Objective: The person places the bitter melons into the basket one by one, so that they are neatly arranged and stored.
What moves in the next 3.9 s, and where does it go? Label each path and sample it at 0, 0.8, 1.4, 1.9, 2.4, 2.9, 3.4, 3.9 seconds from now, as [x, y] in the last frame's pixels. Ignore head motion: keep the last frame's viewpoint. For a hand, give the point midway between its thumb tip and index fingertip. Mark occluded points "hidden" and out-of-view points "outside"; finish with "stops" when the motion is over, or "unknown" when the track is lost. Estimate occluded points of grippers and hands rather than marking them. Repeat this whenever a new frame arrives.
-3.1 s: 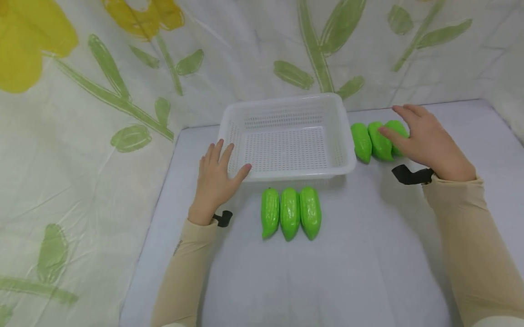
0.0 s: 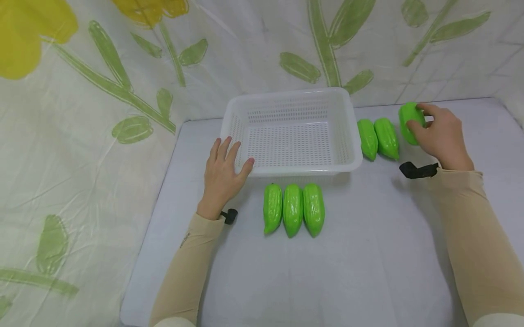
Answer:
green bitter melon: [412, 123] [397, 116] [383, 117] [360, 113] [327, 108] [310, 110] [291, 115] [272, 123]
right hand: [413, 111] [400, 103] [386, 104] [362, 98] [327, 93] [306, 97] [286, 104] [267, 112]

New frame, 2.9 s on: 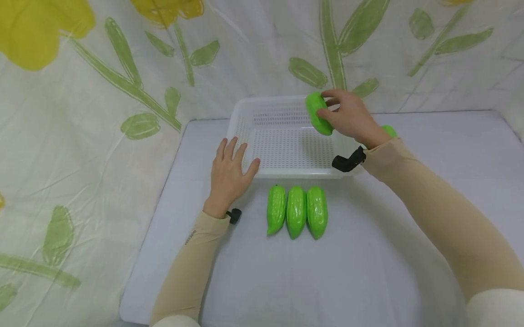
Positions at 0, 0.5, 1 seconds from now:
green bitter melon: [319, 114] [299, 118] [280, 125]
right hand: [315, 101] [295, 107] [275, 114]

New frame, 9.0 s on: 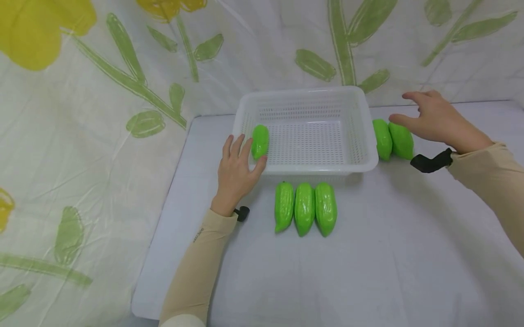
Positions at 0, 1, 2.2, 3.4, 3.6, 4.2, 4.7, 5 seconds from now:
green bitter melon: [401, 140] [401, 140] [401, 139] [404, 134] [406, 130] [403, 116] [385, 110] [369, 110]
right hand: [397, 106] [398, 115] [390, 124] [395, 119] [396, 115] [392, 98] [373, 92] [357, 91]

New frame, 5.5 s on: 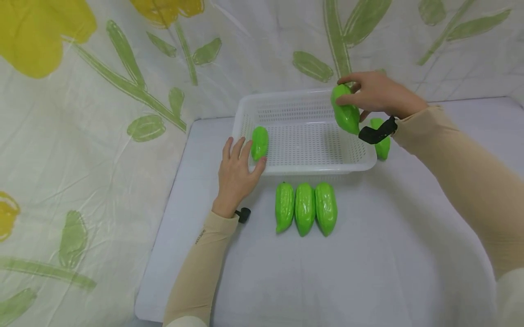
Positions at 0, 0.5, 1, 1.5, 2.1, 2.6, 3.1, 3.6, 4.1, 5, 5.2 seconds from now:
green bitter melon: [346, 110] [334, 112] [318, 117] [310, 119] [295, 126] [285, 131] [282, 139] [277, 142] stops
right hand: [333, 90] [320, 93] [305, 102] [298, 104] [283, 112] [275, 119] [272, 125] [269, 130] [269, 130] [268, 131] [270, 126]

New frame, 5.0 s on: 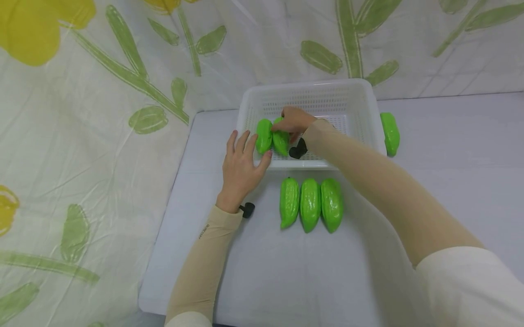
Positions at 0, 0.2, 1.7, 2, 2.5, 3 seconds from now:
right hand: [273, 125] [275, 120] [294, 102] [302, 100] [320, 90] [340, 88]

